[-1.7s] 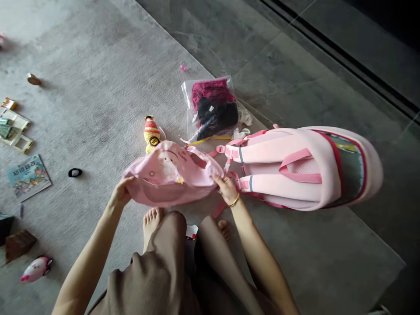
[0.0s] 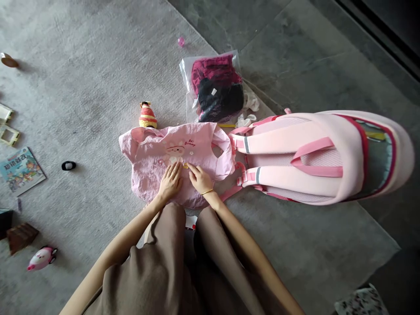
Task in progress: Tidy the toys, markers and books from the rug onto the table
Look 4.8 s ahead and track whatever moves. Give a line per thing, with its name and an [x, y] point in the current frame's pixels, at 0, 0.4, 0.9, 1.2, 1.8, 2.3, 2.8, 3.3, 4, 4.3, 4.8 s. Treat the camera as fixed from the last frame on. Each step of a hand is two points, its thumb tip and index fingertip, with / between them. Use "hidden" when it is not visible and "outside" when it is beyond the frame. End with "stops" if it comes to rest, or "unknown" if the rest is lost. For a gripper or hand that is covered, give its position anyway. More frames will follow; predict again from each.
small clear plastic scrap: hidden hidden hidden hidden [189, 170] [189, 173] [186, 181] [182, 178] [182, 182] [184, 191] [176, 200]
left hand: [181, 178]/[183, 165] [180, 171]/[182, 160] [181, 172]/[183, 159] [181, 172]/[182, 160] [188, 171]/[189, 167] [190, 173]/[190, 174] [189, 181]/[185, 179] [184, 179]/[180, 175] [180, 176]/[183, 175] [187, 194]/[185, 194] [181, 201]/[175, 201]
right hand: [190, 171]/[187, 163] [187, 164]/[184, 162] [186, 168]/[184, 168] [188, 173]/[187, 174] [195, 175]/[192, 173] [191, 176]/[193, 175] [186, 182]/[188, 182] [183, 179]/[182, 178] [186, 182]/[185, 181] [186, 191]/[185, 191] [179, 199]/[179, 199]

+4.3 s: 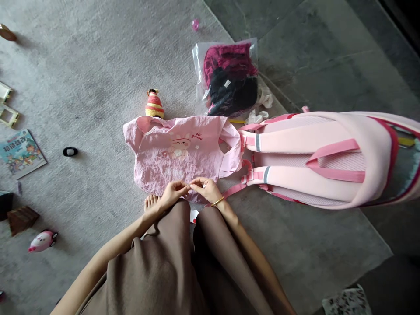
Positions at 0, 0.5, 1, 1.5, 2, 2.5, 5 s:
pink printed cloth garment: [182, 156] [182, 156] [182, 156] [182, 163] [180, 167] [195, 258] [407, 168]
pink backpack: [333, 159] [333, 159] [333, 159] [333, 159] [333, 159] [333, 159] [330, 191]
small clear plastic scrap: [189, 186] [181, 193] [118, 167] stops
left hand: [192, 188]/[189, 189] [185, 195]/[179, 195] [118, 166]/[114, 163] [177, 152]/[182, 136] [159, 135]/[160, 132] [142, 182]/[144, 176] [347, 201]/[379, 190]
right hand: [190, 185]/[189, 186] [182, 193]/[182, 193] [212, 148]/[210, 145] [208, 121]/[234, 99] [211, 144]/[210, 144] [279, 226]/[265, 212] [387, 184]/[375, 173]

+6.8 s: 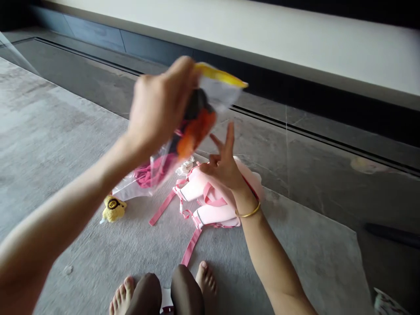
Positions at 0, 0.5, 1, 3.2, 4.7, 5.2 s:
pink backpack: [217, 199] [212, 207] [203, 215] [217, 197] [260, 228] [250, 214]
clear zip bag of clothes: [184, 131] [205, 167] [225, 199] [215, 178] hidden hidden
crumpled white tissue: [186, 166] [186, 166] [186, 166] [186, 166] [186, 166] [176, 184]
left hand: [201, 69]/[189, 86] [223, 185]/[216, 189] [197, 201]/[188, 207] [219, 200]/[211, 199] [187, 172]/[190, 158] [178, 185]/[180, 180]

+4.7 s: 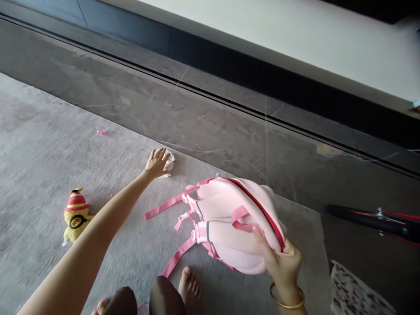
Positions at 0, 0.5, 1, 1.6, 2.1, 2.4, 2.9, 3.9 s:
pink backpack: [240, 225] [231, 214] [220, 201] [220, 201] [220, 201] hidden hidden hidden
crumpled white tissue: [168, 163] [153, 188] [57, 269] [24, 310] outside [28, 272] outside outside
yellow plush toy with striped hat: [77, 216] [77, 216] [77, 216] [85, 204] [118, 169] [133, 154] stops
left hand: [166, 171]/[169, 155] [157, 185]/[159, 179] [56, 272]/[63, 263] [42, 293]/[46, 298] [23, 282]/[26, 290] [45, 265]/[49, 271] outside outside

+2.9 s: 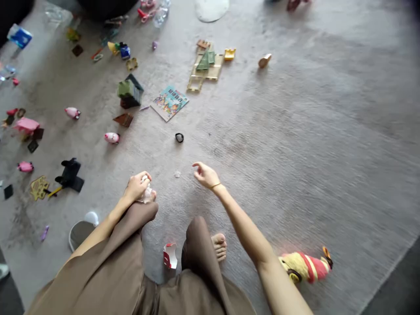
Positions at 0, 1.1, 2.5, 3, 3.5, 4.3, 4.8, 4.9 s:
crumpled white tissue: [147, 192] [147, 220] [101, 239] hidden hidden hidden hidden hidden
black hair tie: [179, 137] [180, 140] [152, 188] [136, 186] [155, 202] [145, 163] [137, 160] [135, 159]
small red and white carton: [170, 255] hidden hidden hidden hidden hidden [137, 179] [136, 171]
left hand: [149, 181]/[151, 182] [144, 207]/[145, 207] [91, 231]/[99, 233] unknown
right hand: [200, 173]/[197, 167] [179, 134]/[183, 136] [147, 188]/[153, 190] [135, 187]/[141, 188] [151, 202]/[156, 204] [148, 164]/[151, 160] [139, 158]/[136, 153] [135, 156]/[134, 150]

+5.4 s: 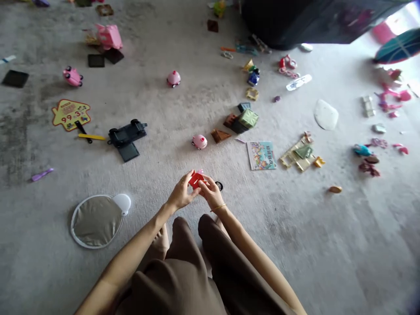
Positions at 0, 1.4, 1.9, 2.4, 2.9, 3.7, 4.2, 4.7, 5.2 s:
small red and white carton: [196, 180] [190, 195] [192, 193] [190, 191] [193, 184] [201, 182] stops
left hand: [198, 187]/[194, 170] [187, 198]/[185, 188] [188, 197]/[189, 188] [193, 200]/[185, 185] [192, 193]/[187, 182] [196, 184]/[196, 189] [196, 185]/[198, 189] [200, 190]/[195, 182] [199, 193]/[195, 193]
right hand: [199, 182]/[199, 178] [193, 194]/[192, 193] [194, 192]/[191, 186] [191, 190]/[190, 178] [198, 186]/[194, 173] [203, 184]/[201, 173] [206, 180]/[203, 173] [204, 183]/[199, 175] [208, 183]/[208, 181]

